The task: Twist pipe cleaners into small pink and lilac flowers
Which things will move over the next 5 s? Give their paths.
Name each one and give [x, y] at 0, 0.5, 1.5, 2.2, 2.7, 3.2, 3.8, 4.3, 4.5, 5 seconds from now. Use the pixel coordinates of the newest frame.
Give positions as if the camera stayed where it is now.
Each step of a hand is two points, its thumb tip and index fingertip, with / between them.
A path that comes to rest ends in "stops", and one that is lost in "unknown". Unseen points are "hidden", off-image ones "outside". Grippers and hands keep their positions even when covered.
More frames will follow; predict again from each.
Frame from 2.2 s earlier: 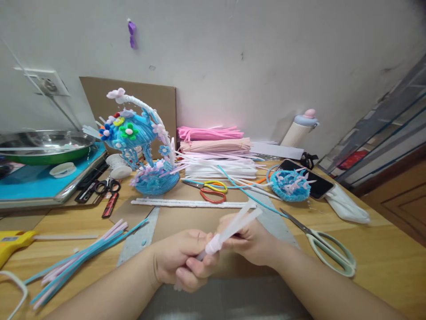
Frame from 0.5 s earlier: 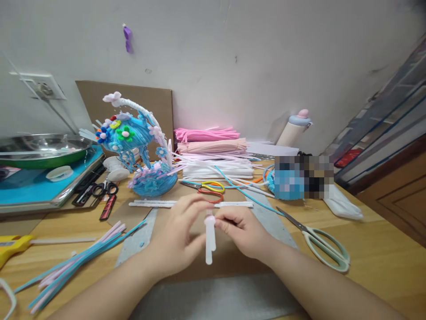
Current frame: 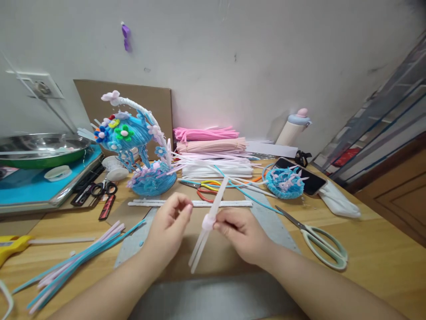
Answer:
pale pink pipe cleaner flower: [208, 222] [201, 237] [217, 212] [219, 221] [217, 213] [207, 244] [203, 235] [207, 238] [205, 237] [206, 241]
pair of translucent white sticks: [208, 226] [201, 247] [216, 215] [203, 247] [172, 228] [171, 235] stops
left hand: [193, 207]/[196, 214] [209, 215]/[210, 223] [216, 224]/[210, 243] [195, 269]/[183, 298] [164, 247]/[165, 240] [215, 240]/[212, 238] [204, 236]/[200, 230] [210, 250]/[207, 230] [206, 243]/[206, 239] [204, 240]/[206, 237]
right hand: [214, 225]/[216, 237] [210, 238]/[205, 248] [211, 218]/[208, 218] [209, 228]/[211, 227] [219, 225]/[207, 210] [210, 251]/[211, 245] [217, 226]/[212, 230] [220, 225]/[218, 228] [219, 232]/[217, 233] [221, 254]/[214, 254]

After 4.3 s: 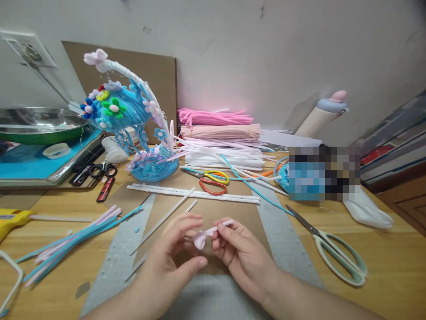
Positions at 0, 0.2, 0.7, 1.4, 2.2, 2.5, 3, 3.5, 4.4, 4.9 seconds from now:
pale pink pipe cleaner flower: [202, 238] [200, 237] [200, 243] [200, 243] [197, 242] [201, 245] [205, 259] [203, 258] [202, 246] [202, 240]
left hand: [204, 252]/[204, 228] [201, 244]/[201, 238] [198, 240]/[201, 236] [197, 237]/[197, 234] [195, 236]/[196, 234] [198, 238]/[199, 237] [209, 262]/[207, 258] [210, 260]/[208, 258] [205, 249]/[198, 242] [203, 244]/[199, 237]
right hand: [219, 225]/[217, 227] [216, 233]/[215, 233] [216, 263]/[208, 262] [213, 269]/[199, 265] [209, 248]/[205, 250] [213, 254]/[205, 265] [205, 255]/[217, 261] [206, 255]/[212, 253] [207, 245]/[209, 252] [211, 238]/[210, 240]

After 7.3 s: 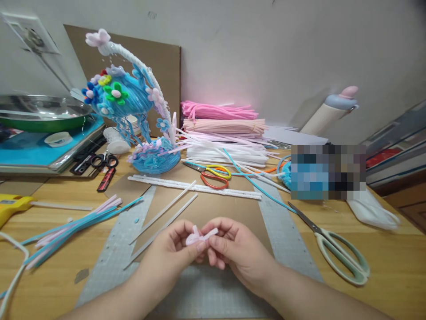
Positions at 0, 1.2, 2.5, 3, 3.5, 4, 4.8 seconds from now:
pale pink pipe cleaner flower: [198, 237] [203, 253] [196, 238] [200, 252] [198, 255] [200, 250] [204, 246]
left hand: [211, 240]/[200, 239] [214, 258]/[203, 268] [209, 240]/[201, 245] [215, 257]/[208, 266] [205, 258]/[202, 267] [210, 250]/[205, 262] [208, 234]/[205, 250]
right hand: [207, 235]/[203, 233] [219, 232]/[226, 249] [211, 231]/[208, 236] [215, 231]/[218, 245] [211, 249]/[209, 240] [212, 241]/[213, 251] [209, 249]/[204, 250]

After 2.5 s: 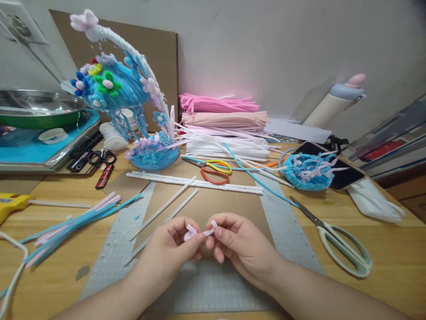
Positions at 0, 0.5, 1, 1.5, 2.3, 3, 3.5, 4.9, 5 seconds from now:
pale pink pipe cleaner flower: [197, 234] [201, 248] [199, 251] [201, 245] [205, 241] [203, 246] [202, 240] [206, 249] [208, 255]
left hand: [210, 235]/[202, 241] [217, 253]/[209, 262] [206, 253]/[203, 263] [211, 246]/[206, 257] [209, 230]/[206, 245] [209, 233]/[206, 254] [210, 239]/[205, 257] [210, 252]/[208, 266] [206, 256]/[211, 270]
right hand: [212, 227]/[209, 232] [216, 227]/[220, 241] [212, 245]/[210, 236] [213, 236]/[214, 247] [210, 245]/[205, 246] [214, 248]/[212, 249] [213, 249]/[218, 259] [214, 253]/[223, 267] [214, 255]/[221, 266]

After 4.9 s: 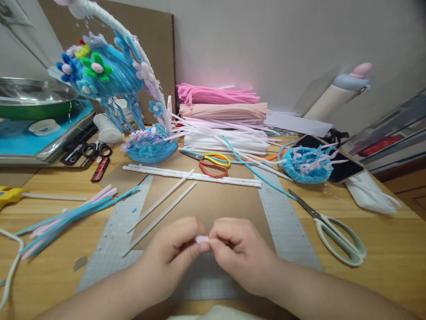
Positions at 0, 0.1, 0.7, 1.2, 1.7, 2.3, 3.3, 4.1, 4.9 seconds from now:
pale pink pipe cleaner flower: [202, 240] [205, 247] [201, 240] [203, 246] [203, 233] [201, 236] [204, 231] [203, 229] [205, 250]
left hand: [207, 243]/[205, 257] [202, 247]/[207, 261] [207, 226]/[198, 246] [206, 250]/[205, 260] [205, 220]/[195, 243] [212, 240]/[201, 249] [203, 230]/[197, 228] [201, 232]/[197, 238] [206, 244]/[200, 243]
right hand: [211, 244]/[219, 258] [210, 246]/[218, 256] [211, 243]/[213, 248] [212, 250]/[221, 257] [207, 238]/[203, 238] [211, 243]/[215, 251] [202, 232]/[204, 239] [205, 226]/[205, 232] [205, 242]/[207, 241]

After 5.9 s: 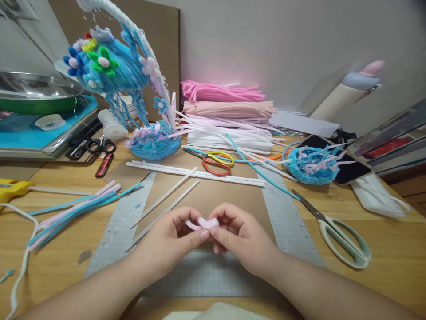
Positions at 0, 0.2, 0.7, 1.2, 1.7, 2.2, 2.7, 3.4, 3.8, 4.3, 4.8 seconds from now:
pale pink pipe cleaner flower: [207, 224] [207, 223] [209, 231] [209, 237] [210, 248] [210, 232] [206, 230] [205, 235] [205, 240] [199, 239] [201, 235]
large scissors with pale green handles: [329, 226] [329, 226] [329, 226] [329, 226] [329, 226] [329, 226] [329, 226] [325, 247] [322, 264] [231, 266] [229, 270]
left hand: [214, 233]/[207, 234] [208, 229]/[207, 234] [211, 235]/[208, 236] [214, 247]/[207, 243] [215, 262]/[206, 253] [212, 243]/[211, 220] [208, 232]/[209, 230] [207, 234]/[211, 220] [207, 239]/[210, 232] [207, 247]/[202, 236] [202, 245]/[203, 256]
right hand: [207, 226]/[210, 227] [208, 222]/[210, 226] [210, 229]/[211, 235] [210, 236]/[209, 238] [208, 250]/[207, 251] [212, 223]/[209, 236] [306, 213]/[310, 210] unknown

